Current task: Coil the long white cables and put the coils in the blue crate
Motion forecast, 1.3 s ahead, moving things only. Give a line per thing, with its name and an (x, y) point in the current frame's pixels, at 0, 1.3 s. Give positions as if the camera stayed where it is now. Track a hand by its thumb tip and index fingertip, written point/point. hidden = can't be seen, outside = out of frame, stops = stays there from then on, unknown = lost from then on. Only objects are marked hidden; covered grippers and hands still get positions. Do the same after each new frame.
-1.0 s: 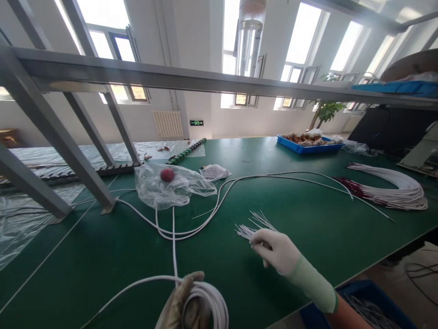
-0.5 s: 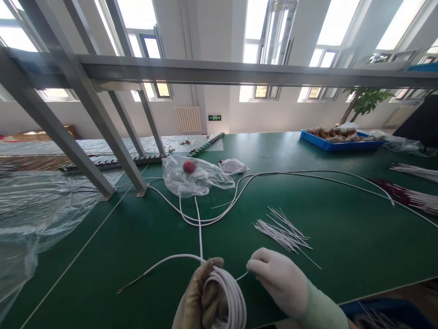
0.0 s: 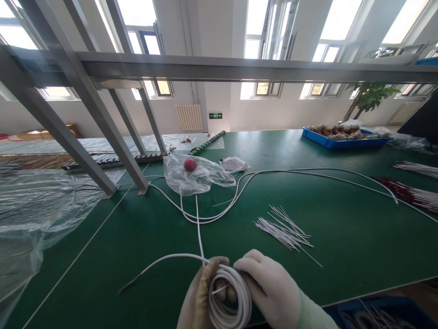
white twist tie: (220, 290) (232, 274)
right hand: (242, 275)/(232, 276) (236, 263)/(225, 265)

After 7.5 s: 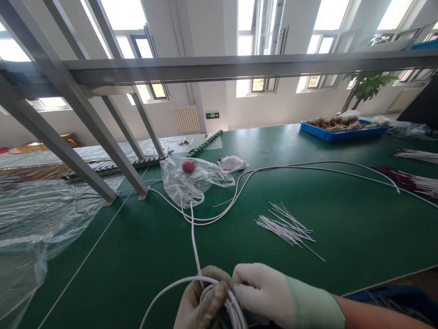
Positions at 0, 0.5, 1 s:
coiled white cable: (222, 302) (218, 289) (222, 282)
right hand: (234, 296)/(239, 302) (226, 305)/(225, 304) (228, 279)/(225, 285)

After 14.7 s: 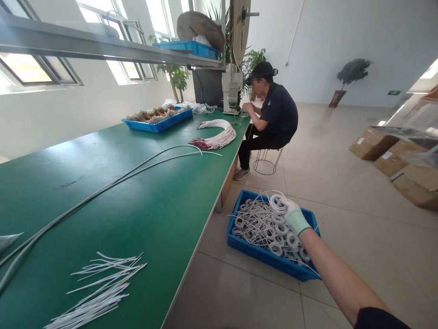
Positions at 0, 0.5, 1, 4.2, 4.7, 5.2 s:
long white cable: (41, 233) (41, 233) (41, 233) hidden outside outside

